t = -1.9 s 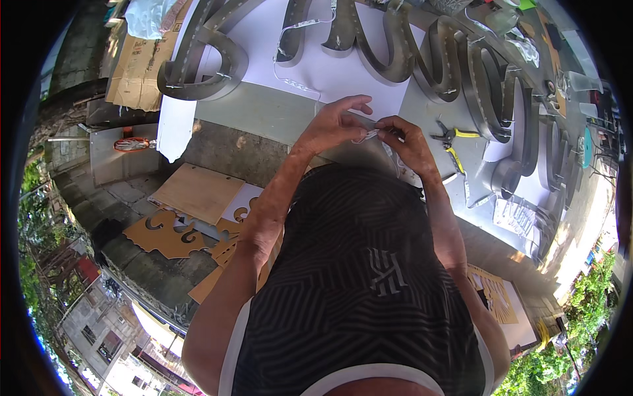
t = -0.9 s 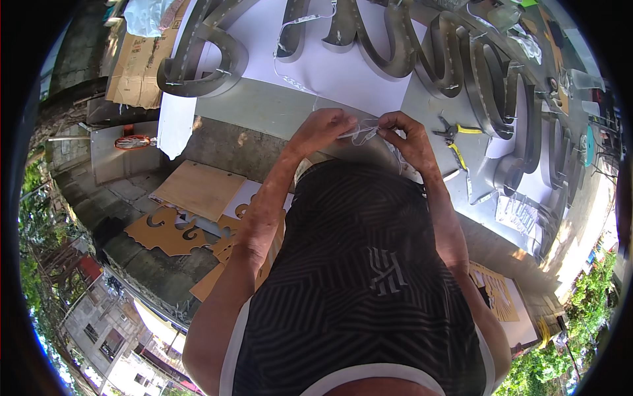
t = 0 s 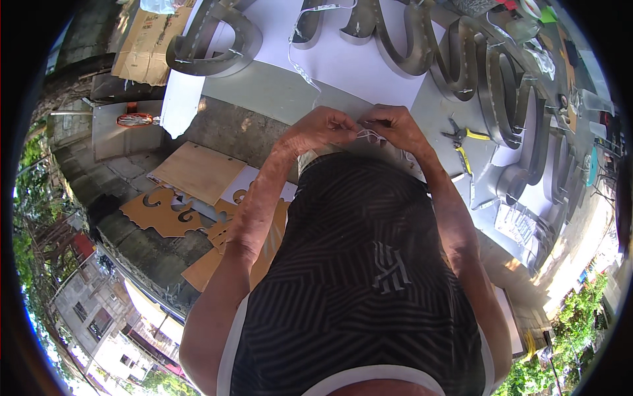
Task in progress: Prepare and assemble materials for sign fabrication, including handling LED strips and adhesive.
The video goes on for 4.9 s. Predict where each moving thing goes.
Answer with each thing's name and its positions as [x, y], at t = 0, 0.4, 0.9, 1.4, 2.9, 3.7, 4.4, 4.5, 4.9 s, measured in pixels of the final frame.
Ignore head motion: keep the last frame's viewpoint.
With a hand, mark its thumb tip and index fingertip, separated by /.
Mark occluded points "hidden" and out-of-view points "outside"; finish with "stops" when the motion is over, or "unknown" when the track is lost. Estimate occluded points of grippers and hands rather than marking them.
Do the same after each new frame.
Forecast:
white wired LED module strip: [366, 133] [370, 126] [369, 125] [369, 124] [377, 121] [383, 120] [377, 126] stops
left hand: [355, 140]/[357, 134] [357, 130]/[363, 125] [358, 119]/[362, 121] [361, 111]/[365, 116] [378, 116]/[380, 117] [382, 125]/[382, 113] [382, 119]/[380, 118] [381, 118]/[380, 118] [381, 118]/[378, 112]
right hand: [370, 124]/[363, 122] [373, 123]/[366, 117] [377, 126]/[372, 118] [381, 127]/[377, 119] [392, 127]/[392, 120] [401, 125]/[403, 119] [390, 135]/[386, 122] [389, 134]/[386, 122] [394, 126]/[392, 118]

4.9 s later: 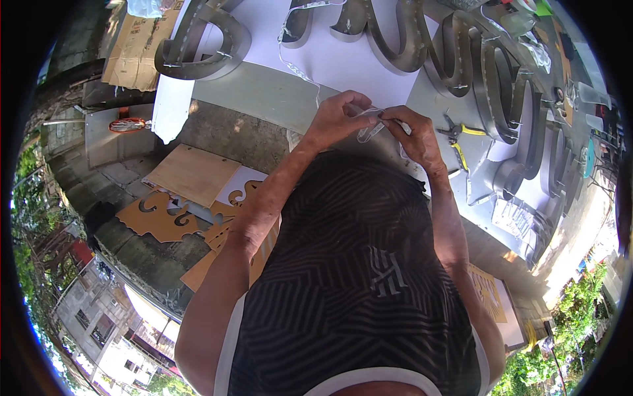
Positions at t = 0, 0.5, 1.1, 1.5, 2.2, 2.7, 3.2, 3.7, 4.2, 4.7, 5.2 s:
white wired LED module strip: [372, 125] [374, 123] [374, 124] [371, 129] [373, 134] [378, 135] [386, 134] stops
left hand: [374, 117]/[371, 110] [374, 113]/[373, 105] [372, 120]/[374, 111] [368, 115]/[371, 110] [368, 122]/[365, 119] [375, 120]/[373, 124] [388, 129]/[387, 120] stops
right hand: [388, 125]/[385, 117] [389, 122]/[387, 114] [388, 132]/[384, 123] [384, 135]/[382, 126] [383, 135]/[384, 128] [386, 130]/[385, 123] [397, 126]/[398, 120] [402, 123]/[400, 115] stops

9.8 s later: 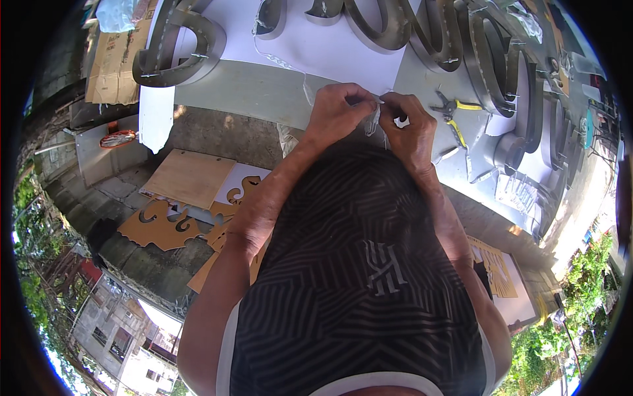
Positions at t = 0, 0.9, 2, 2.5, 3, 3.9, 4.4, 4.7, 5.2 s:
white wired LED module strip: [376, 117] [378, 109] [375, 114] [378, 112] [380, 113] [377, 113] [376, 114] [376, 116] [382, 104]

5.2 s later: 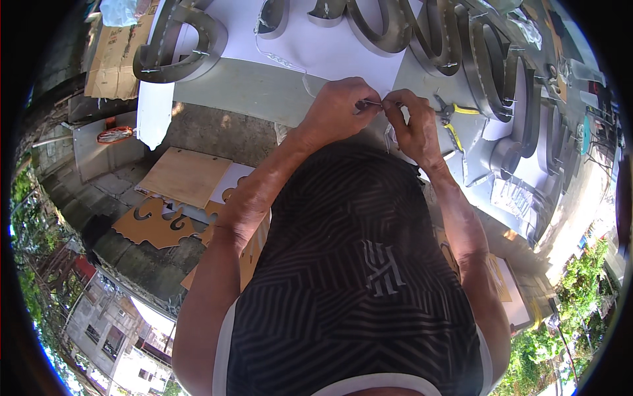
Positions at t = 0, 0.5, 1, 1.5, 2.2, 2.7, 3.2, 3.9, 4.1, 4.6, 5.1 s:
white wired LED module strip: [380, 106] [380, 111] [380, 112] [380, 106] [373, 112] [367, 105] [378, 110] stops
left hand: [379, 109]/[378, 101] [377, 106]/[377, 100] [378, 106]/[377, 102] [374, 102]/[374, 98] [369, 103]/[366, 97] [366, 103]/[364, 96] [381, 100]/[383, 95] [376, 98]/[377, 98] stops
right hand: [389, 106]/[391, 102] [389, 111]/[394, 102] [390, 112]/[391, 99] [388, 105]/[388, 95] [385, 111]/[385, 100] [376, 106]/[377, 102] [395, 104]/[388, 102] [392, 105]/[393, 95] [389, 108]/[392, 96] [380, 111]/[389, 99] [388, 104]/[392, 95]

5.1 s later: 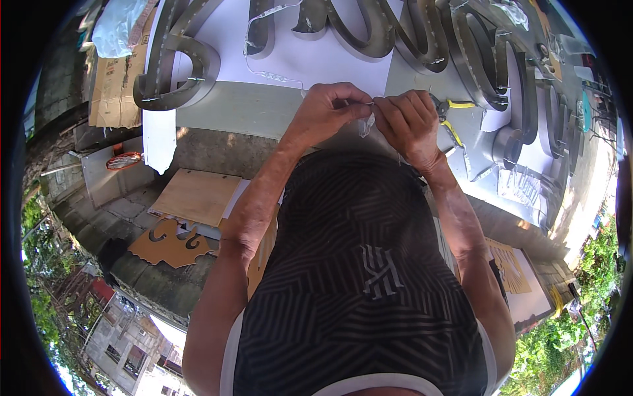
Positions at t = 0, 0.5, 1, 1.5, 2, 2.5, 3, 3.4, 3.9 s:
left hand: [367, 111]/[369, 105] [370, 109]/[371, 102] [367, 108]/[366, 104] [368, 106]/[366, 104] [367, 112]/[368, 108] [362, 112]/[364, 109] [355, 118]/[364, 109] [360, 114]/[366, 107] [330, 90]/[331, 80]
right hand: [379, 111]/[381, 101] [381, 111]/[385, 106] [381, 112]/[379, 99] [382, 112]/[381, 102] [377, 114]/[379, 115] [376, 111]/[377, 112] [374, 117]/[374, 116] [375, 121]/[378, 112] [390, 101]/[394, 85]

